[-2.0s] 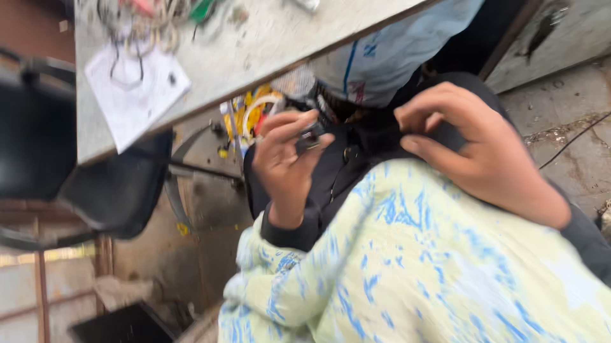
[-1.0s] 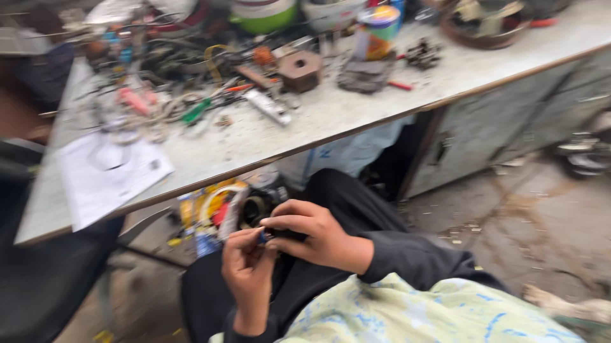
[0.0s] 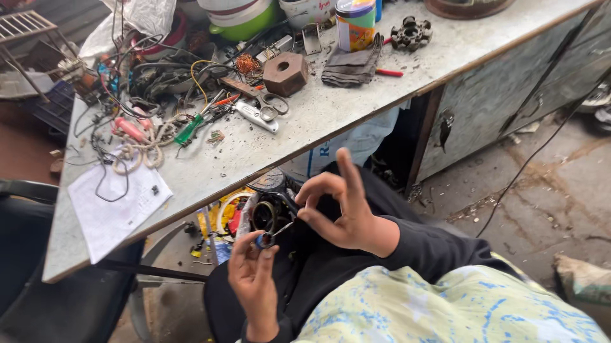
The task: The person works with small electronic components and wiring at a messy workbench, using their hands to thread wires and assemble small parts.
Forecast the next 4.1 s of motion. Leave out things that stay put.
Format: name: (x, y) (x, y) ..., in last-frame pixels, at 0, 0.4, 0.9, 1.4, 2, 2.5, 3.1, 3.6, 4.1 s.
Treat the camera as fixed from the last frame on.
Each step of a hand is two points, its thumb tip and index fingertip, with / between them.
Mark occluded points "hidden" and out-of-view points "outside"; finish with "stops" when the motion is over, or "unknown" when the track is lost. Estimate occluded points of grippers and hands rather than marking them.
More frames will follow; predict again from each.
small blue cylindrical component with wires: (264, 241) (297, 225) (316, 228) (338, 231) (374, 226) (385, 225) (382, 217) (381, 216) (376, 222)
left hand: (269, 247)/(259, 235) (297, 231)/(293, 217) (303, 225)/(317, 220) (325, 223)/(340, 226) (361, 218)/(375, 221) (371, 218)/(382, 212) (369, 218)/(374, 209) (387, 229)/(383, 204) (386, 232)/(383, 211)
right hand: (307, 213)/(350, 152) (352, 218)/(400, 169) (345, 229)/(389, 209) (376, 228)/(450, 217) (380, 241)/(382, 215) (388, 241)/(395, 219) (390, 232)/(387, 206) (383, 229)/(382, 206) (380, 234)/(379, 214)

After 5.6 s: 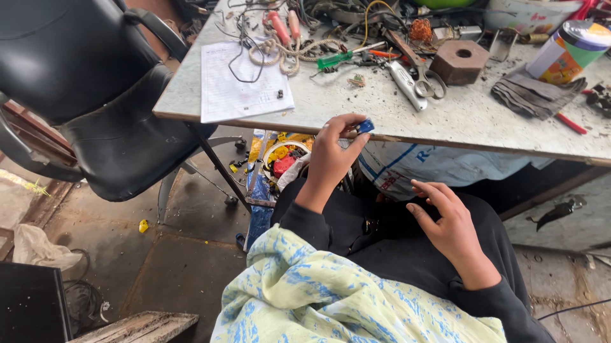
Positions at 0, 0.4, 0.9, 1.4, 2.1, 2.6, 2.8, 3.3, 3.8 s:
small blue cylindrical component with wires: (364, 126) (366, 109) (373, 113) (372, 115) (423, 162) (509, 239) (530, 260) (541, 270) (546, 304)
large rusty scissors: (417, 65) (417, 65) (409, 59) (435, 64) (433, 85) stops
left hand: (365, 136)/(361, 121) (365, 114)/(363, 102) (369, 119)/(365, 109) (367, 121)/(362, 113) (413, 166)/(422, 155) (506, 246)/(524, 206) (529, 271)/(548, 251) (540, 277)/(553, 262) (550, 306)/(577, 297)
right hand: (409, 207)/(412, 182) (426, 115)/(433, 93) (408, 70)/(419, 65) (433, 74)/(445, 63) (430, 200)/(455, 156) (498, 247)/(505, 231) (515, 268)/(533, 270) (518, 273)/(538, 261) (530, 316)/(501, 299)

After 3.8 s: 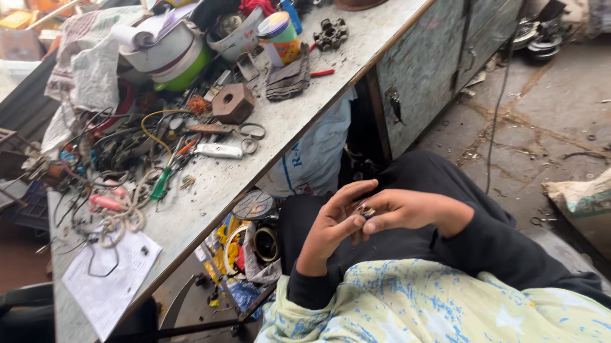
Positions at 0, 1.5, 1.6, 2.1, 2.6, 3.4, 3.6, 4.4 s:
small blue cylindrical component with wires: (367, 212) (340, 200) (333, 202) (293, 226) (250, 260) (254, 259) (248, 254) (240, 255)
left hand: (361, 215)/(371, 191) (342, 207)/(330, 188) (335, 208)/(323, 191) (293, 230)/(287, 221) (253, 266)/(241, 253) (255, 261)/(246, 255) (247, 259)/(240, 249) (246, 264)/(237, 259)
right hand: (368, 227)/(357, 230) (344, 211)/(342, 198) (336, 214)/(343, 205) (298, 237)/(304, 227) (260, 272)/(241, 259) (263, 265)/(258, 255) (258, 263)/(246, 248) (251, 252)/(244, 245)

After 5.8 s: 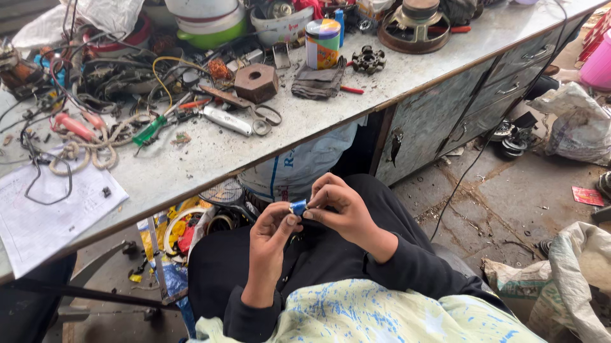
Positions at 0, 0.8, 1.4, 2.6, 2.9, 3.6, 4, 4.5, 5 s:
small blue cylindrical component with wires: (299, 207) (292, 218) (301, 218) (274, 219) (274, 226) (241, 253) (225, 254) (219, 250) (226, 248)
left hand: (291, 217)/(294, 211) (278, 220)/(289, 221) (295, 218)/(301, 210) (276, 228)/(274, 217) (275, 231)/(273, 224) (242, 259)/(238, 252) (220, 261)/(212, 244) (218, 260)/(200, 238) (230, 255)/(215, 243)
right hand: (308, 215)/(312, 209) (310, 222)/(305, 207) (314, 217)/(307, 210) (287, 229)/(286, 219) (287, 235)/(285, 230) (254, 250)/(246, 240) (239, 256)/(234, 245) (234, 250)/(223, 242) (242, 242)/(233, 237)

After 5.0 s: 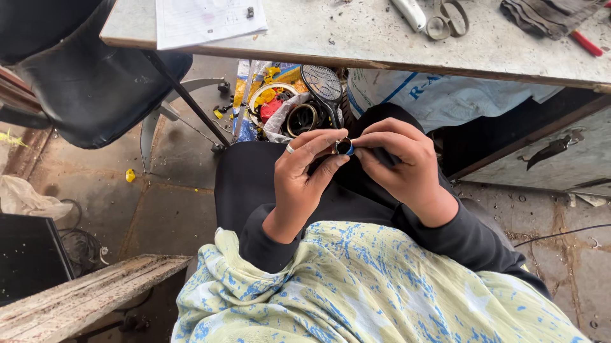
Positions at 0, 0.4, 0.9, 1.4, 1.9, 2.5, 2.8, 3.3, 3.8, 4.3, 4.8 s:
small blue cylindrical component with wires: (345, 147) (348, 150) (345, 158) (342, 155) (339, 154) (337, 152) (342, 148) (350, 153) (353, 155) (387, 166) (414, 173)
left hand: (344, 156)/(340, 135) (348, 158)/(344, 136) (338, 162)/(337, 137) (345, 164)/(339, 140) (338, 163)/(334, 137) (340, 160)/(334, 134) (337, 157)/(329, 129) (346, 162)/(335, 142) (349, 157)/(347, 138) (385, 175)/(374, 149) (411, 184)/(404, 159)
right hand: (361, 151)/(358, 140) (361, 152)/(364, 144) (365, 148)/(366, 142) (357, 163)/(356, 150) (357, 162)/(354, 153) (351, 162)/(356, 155) (353, 159)/(358, 149) (362, 160)/(366, 153) (424, 120)/(430, 112) (406, 179)/(408, 168) (423, 185)/(434, 179)

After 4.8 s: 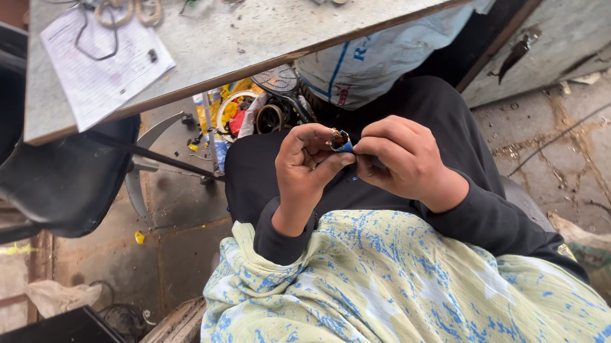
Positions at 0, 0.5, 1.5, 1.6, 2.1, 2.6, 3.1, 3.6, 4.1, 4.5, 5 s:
small blue cylindrical component with wires: (342, 144) (346, 145) (344, 141) (345, 140) (350, 141) (352, 144) (349, 140) (349, 143) (351, 136) (353, 131) (357, 141)
left hand: (346, 155)/(329, 134) (352, 157)/(344, 127) (343, 150)/(335, 121) (345, 150)/(336, 123) (352, 154)/(344, 124) (348, 152)/(342, 124) (345, 152)/(342, 124) (346, 152)/(339, 124) (345, 147)/(338, 124) (350, 142)/(343, 117) (360, 154)/(352, 122)
right hand: (354, 152)/(357, 145) (364, 158)/(364, 146) (365, 151)/(363, 140) (362, 151)/(363, 143) (362, 153)/(370, 144) (383, 133)/(382, 124) (365, 154)/(362, 145) (367, 152)/(365, 140) (367, 153)/(365, 143) (375, 154)/(369, 141) (371, 169)/(379, 151)

